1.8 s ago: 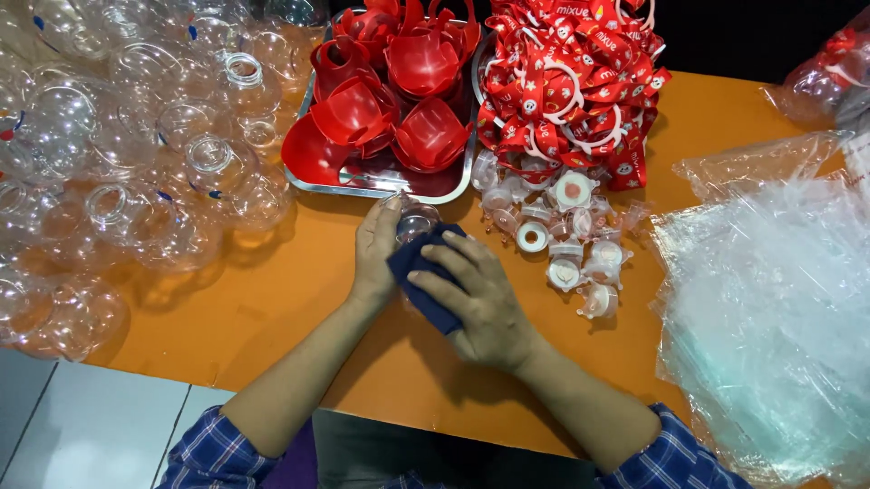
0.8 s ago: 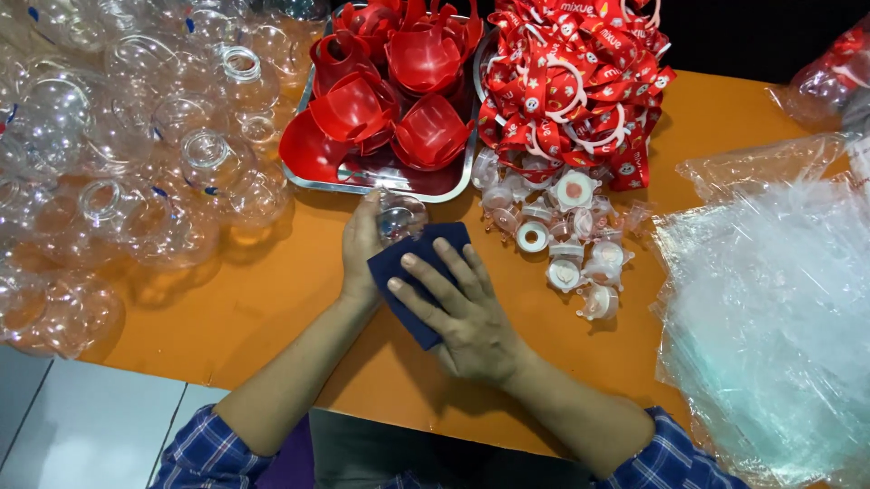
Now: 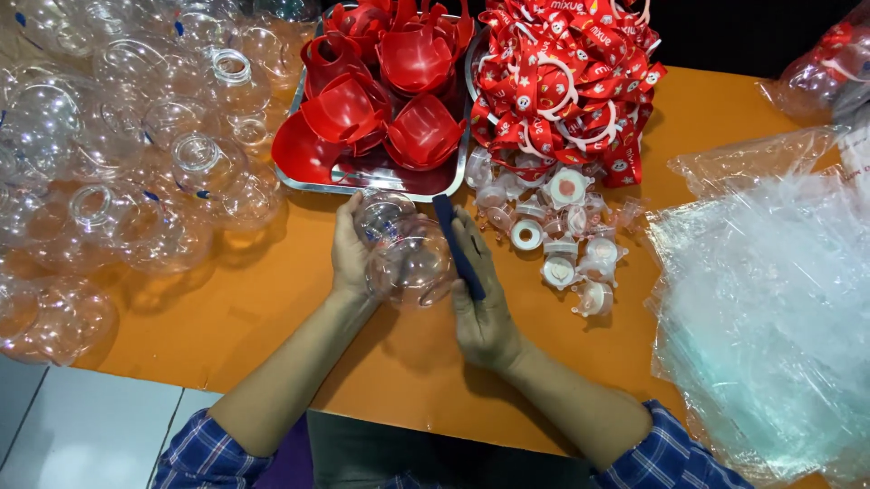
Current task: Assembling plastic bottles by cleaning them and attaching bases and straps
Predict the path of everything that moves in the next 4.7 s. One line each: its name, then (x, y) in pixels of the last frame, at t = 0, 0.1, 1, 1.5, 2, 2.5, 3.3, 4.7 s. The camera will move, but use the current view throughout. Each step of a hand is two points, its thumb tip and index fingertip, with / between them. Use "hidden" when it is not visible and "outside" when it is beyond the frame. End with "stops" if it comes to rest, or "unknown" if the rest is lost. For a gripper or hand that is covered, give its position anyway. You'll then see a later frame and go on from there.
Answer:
clear snowman-shaped plastic bottle: (402, 253) (399, 252) (394, 248) (393, 238) (404, 258) (421, 276) (443, 282) (455, 274)
navy blue cloth: (458, 247) (439, 265) (434, 268) (402, 298) (429, 256) (428, 254) (452, 245) (491, 234)
left hand: (359, 192)/(393, 199) (360, 196)/(392, 199) (368, 197)/(394, 193) (351, 186)/(378, 187) (345, 207)/(391, 200) (379, 217)/(425, 207) (457, 297)/(444, 195) (468, 272)/(460, 209)
right hand: (462, 281)/(451, 226) (434, 303)/(427, 250) (429, 304)/(417, 260) (407, 328)/(383, 297) (436, 293)/(422, 237) (436, 293)/(425, 234) (455, 285)/(433, 237) (471, 284)/(497, 213)

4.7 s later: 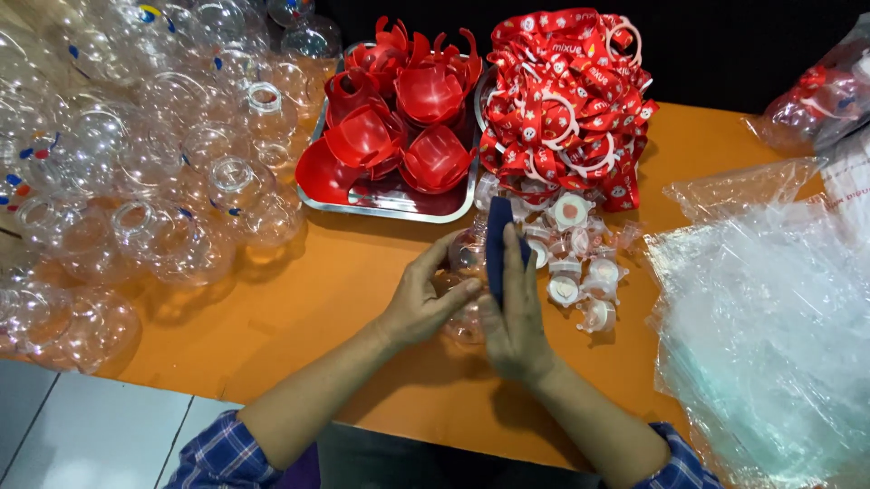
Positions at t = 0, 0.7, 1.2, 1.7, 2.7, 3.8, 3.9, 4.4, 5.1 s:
clear snowman-shaped plastic bottle: (468, 285) (466, 287) (456, 293) (459, 299) (457, 306) (442, 265) (440, 252) (445, 263) (445, 263)
navy blue cloth: (502, 249) (503, 240) (470, 254) (480, 248) (503, 258) (458, 265) (441, 286) (487, 252) (477, 252)
left hand: (481, 283)/(473, 226) (466, 269)/(468, 236) (454, 255)/(472, 227) (459, 263)/(480, 235) (475, 305)/(473, 223) (431, 241)/(441, 214) (429, 224)/(436, 197) (422, 231)/(441, 204) (417, 227)/(441, 205)
right hand: (484, 295)/(506, 230) (504, 288)/(504, 226) (465, 300)/(457, 242) (477, 293)/(465, 235) (513, 261)/(491, 252) (438, 311)/(449, 250) (439, 315)/(426, 266) (489, 268)/(481, 250) (486, 277)/(470, 258)

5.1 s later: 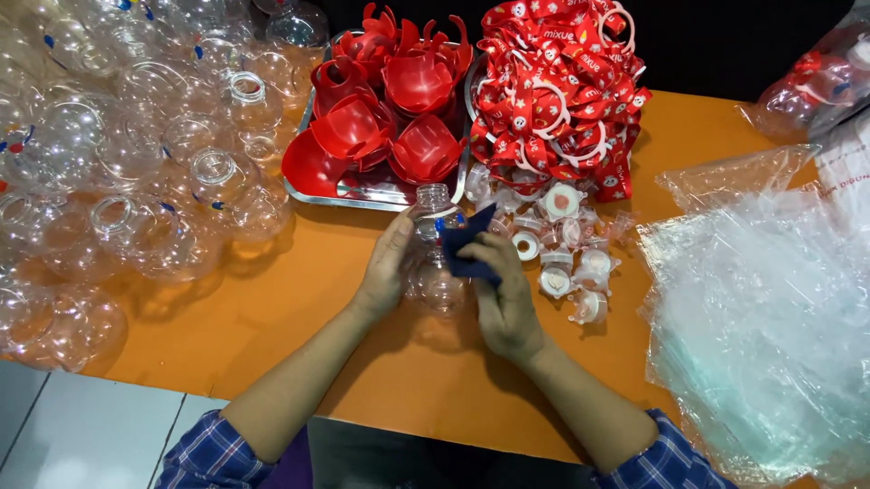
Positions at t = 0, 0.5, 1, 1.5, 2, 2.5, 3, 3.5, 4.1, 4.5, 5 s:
clear snowman-shaped plastic bottle: (439, 258) (438, 250) (423, 240) (415, 236) (423, 233) (429, 265) stops
navy blue cloth: (470, 247) (441, 270) (422, 274) (468, 243) (447, 295) (507, 245) (487, 263) (489, 258) (506, 252) (515, 244) (595, 239)
red plastic bottle base with prongs: (426, 148) (426, 148) (426, 148) (426, 148) (426, 148) (426, 148) (426, 148) (426, 148) (433, 145) (432, 123) (505, 185)
left hand: (409, 222)/(434, 199) (404, 219)/(429, 203) (381, 202)/(426, 196) (390, 218)/(409, 192) (416, 240)/(387, 182) (433, 283)/(428, 207) (440, 289)/(425, 206) (391, 194)/(389, 175) (441, 169)/(435, 165) (421, 107)/(431, 109) (434, 172)/(449, 178)
right hand: (480, 273)/(463, 253) (446, 300)/(420, 275) (424, 319)/(394, 286) (461, 286)/(474, 229) (439, 288)/(440, 286) (499, 240)/(510, 227) (474, 261)/(488, 247) (476, 256)/(495, 243) (491, 254)/(503, 235) (507, 242)/(518, 218) (605, 247)/(607, 239)

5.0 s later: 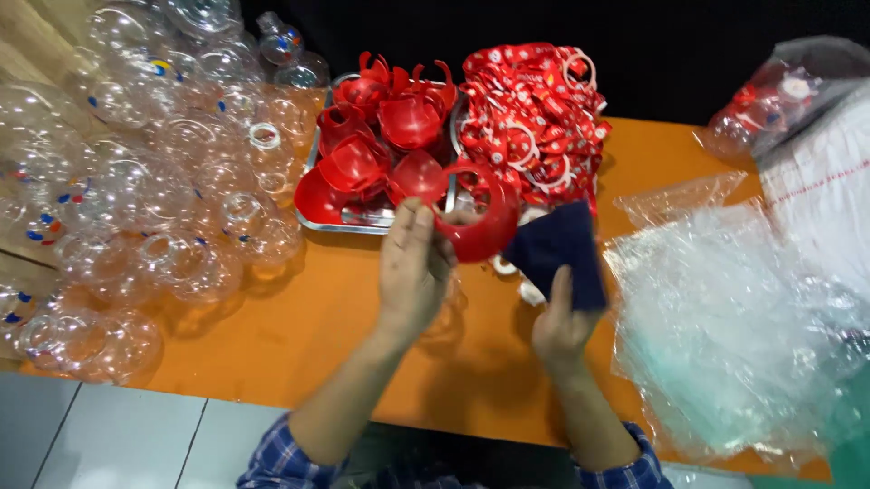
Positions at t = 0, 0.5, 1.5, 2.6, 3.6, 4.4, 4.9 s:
navy blue cloth: (560, 254) (547, 312) (525, 315) (548, 336) (574, 330) (551, 337) (557, 318)
red plastic bottle base with prongs: (480, 217) (516, 306) (495, 311) (515, 356) (512, 329) (513, 331) (506, 325)
left hand: (423, 210)/(435, 213) (490, 304)/(500, 303) (479, 311)/(491, 320) (480, 319)/(500, 346) (475, 306)/(491, 320) (489, 319)/(501, 326) (485, 322)/(497, 331)
right hand: (569, 260)/(569, 254) (559, 330)/(546, 283) (513, 340)/(513, 298) (562, 328)/(534, 364) (602, 349)/(564, 352) (561, 348)/(571, 348) (567, 334)/(578, 347)

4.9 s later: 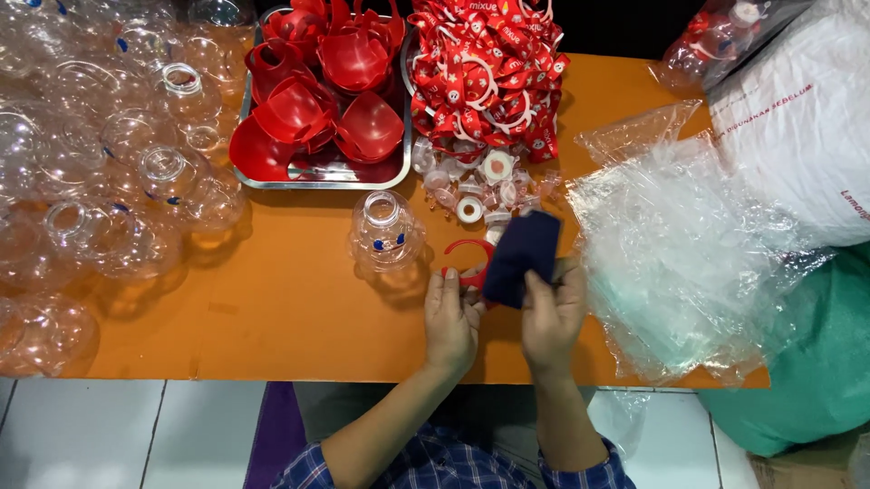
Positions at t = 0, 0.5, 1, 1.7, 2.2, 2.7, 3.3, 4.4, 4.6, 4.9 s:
navy blue cloth: (522, 258) (501, 274) (494, 273) (479, 270) (494, 277) (501, 271) (503, 287) (493, 295) (489, 295) (494, 317)
red plastic bottle base with prongs: (472, 270) (453, 265) (464, 267) (455, 270) (469, 266) (476, 278) (478, 290) (482, 325) (478, 322) (474, 305)
left hand: (451, 269)/(462, 277) (447, 267)/(461, 276) (455, 268)/(467, 277) (467, 274)/(464, 278) (490, 272)/(475, 274) (454, 270)/(467, 285) (441, 271)/(456, 290) (481, 287)/(480, 308) (468, 278)/(472, 306) (441, 259)/(453, 287)
right hand: (532, 273)/(542, 284) (502, 291)/(535, 266) (497, 289)/(508, 245) (480, 291)/(474, 251) (483, 296)/(509, 252) (517, 280)/(512, 243) (516, 299)/(515, 261) (511, 278)/(496, 314) (511, 284)/(491, 314) (513, 312)/(490, 309)

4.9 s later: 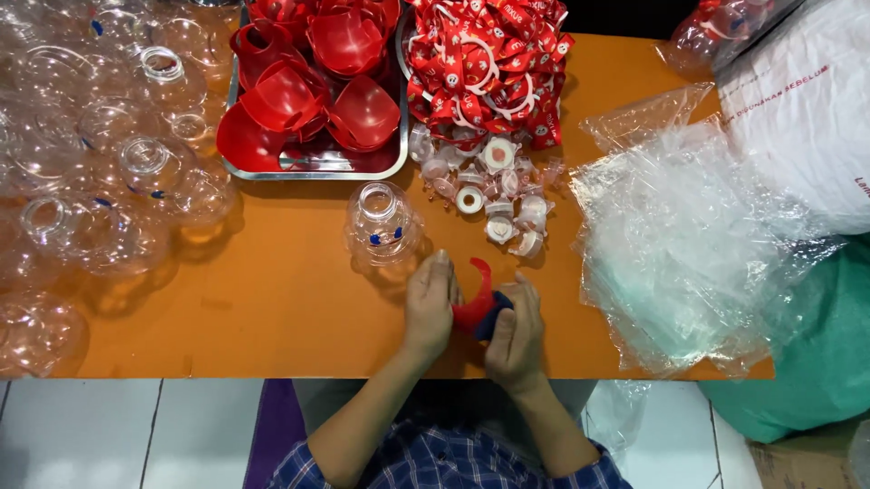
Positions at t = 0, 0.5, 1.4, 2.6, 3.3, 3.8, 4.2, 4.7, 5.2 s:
navy blue cloth: (493, 315) (506, 324) (515, 287) (524, 264) (494, 277) (482, 299) (493, 304) (501, 310) (501, 311)
red plastic bottle base with prongs: (473, 302) (477, 309) (476, 281) (467, 288) (472, 298) (460, 274) (469, 287) (487, 283) hidden
left hand: (439, 254)/(451, 283) (446, 252)/(455, 281) (460, 261)/(494, 253) (446, 253)/(483, 252) (444, 233)/(515, 254) (418, 236)/(508, 249) (434, 248)/(515, 259) (531, 370)/(535, 324) (537, 404)/(543, 305)
right hand: (514, 310)/(489, 306) (532, 313)/(502, 326) (530, 289)/(527, 269) (527, 304)/(525, 276) (492, 309)/(482, 262) (467, 329)/(463, 289) (484, 331)/(487, 286) (496, 339)/(483, 294) (492, 330)/(475, 307)

